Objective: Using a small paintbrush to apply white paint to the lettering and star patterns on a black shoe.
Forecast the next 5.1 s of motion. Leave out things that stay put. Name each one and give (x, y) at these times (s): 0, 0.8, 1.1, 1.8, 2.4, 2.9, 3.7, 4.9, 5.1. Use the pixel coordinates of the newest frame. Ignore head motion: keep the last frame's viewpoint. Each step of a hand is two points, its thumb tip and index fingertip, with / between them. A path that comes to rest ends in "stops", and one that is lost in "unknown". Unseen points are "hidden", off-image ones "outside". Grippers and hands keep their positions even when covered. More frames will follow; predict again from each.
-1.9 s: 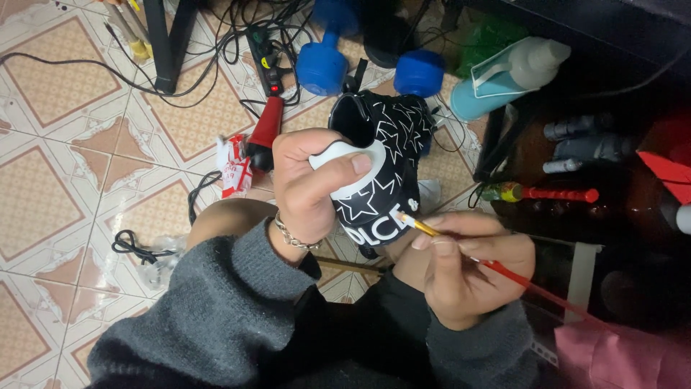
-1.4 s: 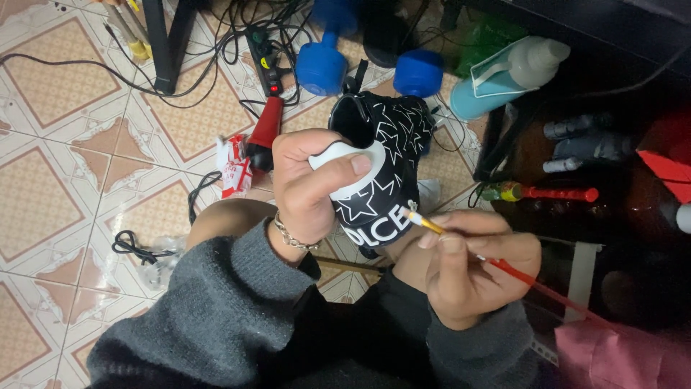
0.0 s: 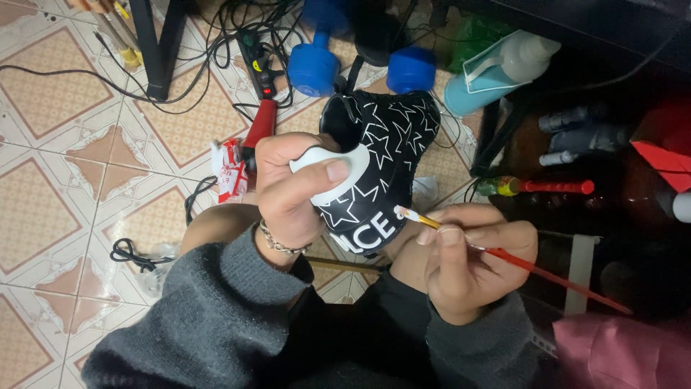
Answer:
black shoe with white stars and lettering: (375, 165) (375, 165) (375, 165) (374, 165) (373, 165) (373, 164) (375, 166) (327, 145) (288, 120)
small red-handled paintbrush: (510, 258) (512, 259) (523, 260) (517, 257) (514, 262) (520, 262) (514, 262) (515, 212) (510, 189)
left hand: (334, 170)/(327, 184) (334, 170)/(328, 181) (333, 169)/(328, 183) (332, 169)/(328, 180) (331, 168)/(331, 178) (331, 169)/(329, 179) (334, 170)/(332, 182) (269, 79)/(299, 106) (210, 63)/(241, 80)
right hand: (450, 227)/(479, 235) (453, 227)/(481, 235) (471, 227)/(493, 236) (461, 225)/(488, 233) (456, 228)/(486, 235) (462, 229)/(489, 238) (454, 228)/(481, 237) (460, 181)/(478, 192) (457, 163)/(475, 168)

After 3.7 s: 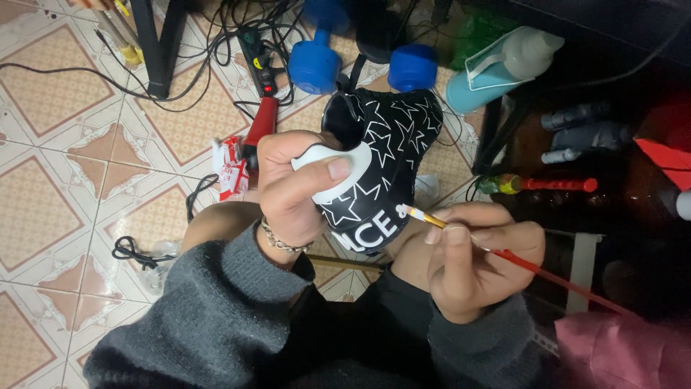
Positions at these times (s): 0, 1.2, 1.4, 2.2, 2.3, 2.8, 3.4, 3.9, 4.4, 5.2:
black shoe with white stars and lettering: (377, 164) (328, 143) (289, 119) (4, 280) (16, 264) (166, 167) (385, 189) (353, 195) (349, 198) (348, 203)
small red-handled paintbrush: (516, 260) (518, 211) (513, 187) (465, 98) (496, 124) outside outside outside outside outside
left hand: (335, 168)/(334, 181) (270, 78)/(300, 105) (211, 62)/(242, 79) outside outside (211, 199)/(187, 173) (377, 238)/(360, 212) (338, 209)/(338, 198) (336, 205)/(340, 184) (334, 185)/(339, 174)
right hand: (456, 227)/(483, 236) (462, 180)/(480, 191) (459, 162)/(477, 166) (459, 81)/(450, 77) (483, 102)/(496, 111) outside outside outside outside outside

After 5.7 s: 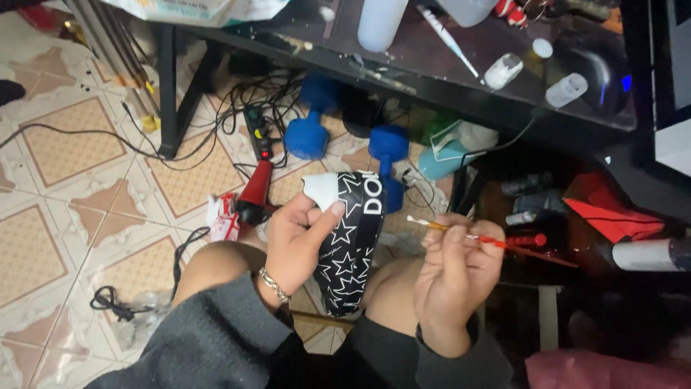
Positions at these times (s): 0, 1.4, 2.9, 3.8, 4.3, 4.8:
black shoe with white stars and lettering: (348, 236) (363, 236) stops
small red-handled paintbrush: (491, 241) (476, 251) (474, 256) (477, 259) (473, 256) (481, 256)
left hand: (336, 209)/(340, 203) (350, 213)/(352, 224) stops
right hand: (453, 233)/(469, 226) (434, 226)/(450, 238) (426, 230)/(445, 239) (429, 235)/(449, 243) (424, 230)/(447, 238) (439, 225)/(459, 238)

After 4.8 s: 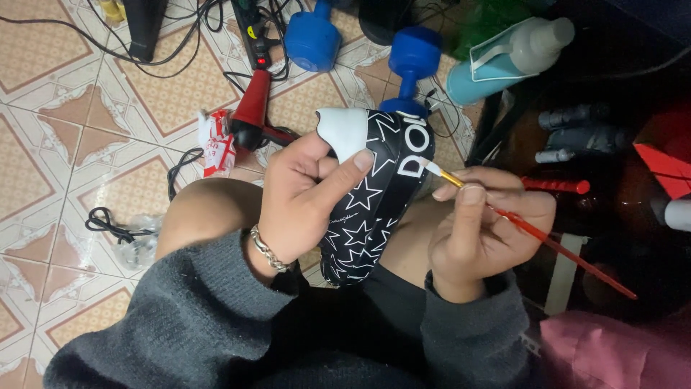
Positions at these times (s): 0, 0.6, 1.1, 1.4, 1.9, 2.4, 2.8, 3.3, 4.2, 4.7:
small red-handled paintbrush: (527, 227) (526, 228) (528, 230) (528, 232) (530, 235) (528, 237) (526, 238) (518, 240) (507, 236) (507, 234)
right hand: (475, 184)/(498, 202) (465, 180)/(493, 201) (476, 186)/(499, 204) (476, 184)/(501, 205) (473, 184)/(498, 205) (468, 187)/(492, 205) (465, 187)/(490, 205) (457, 186)/(483, 204) (437, 186)/(460, 195) (441, 185)/(461, 199)

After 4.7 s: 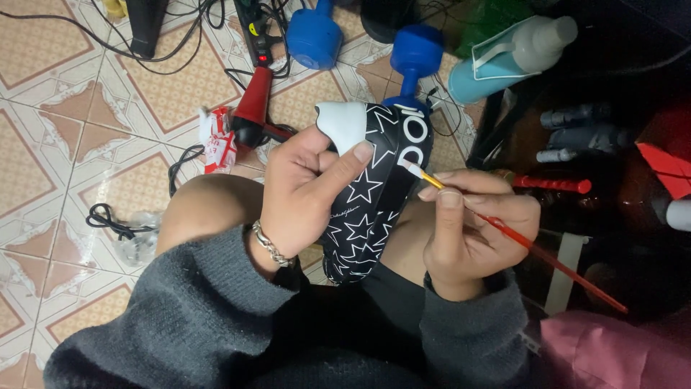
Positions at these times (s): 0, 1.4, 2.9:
black shoe with white stars and lettering: (371, 185) (370, 183) (111, 168)
small red-handled paintbrush: (511, 233) (532, 236) hidden
left hand: (363, 149)/(362, 162) (360, 148)/(362, 160) (136, 162)/(122, 153)
right hand: (444, 184)/(465, 198) (467, 184)/(490, 202) unknown

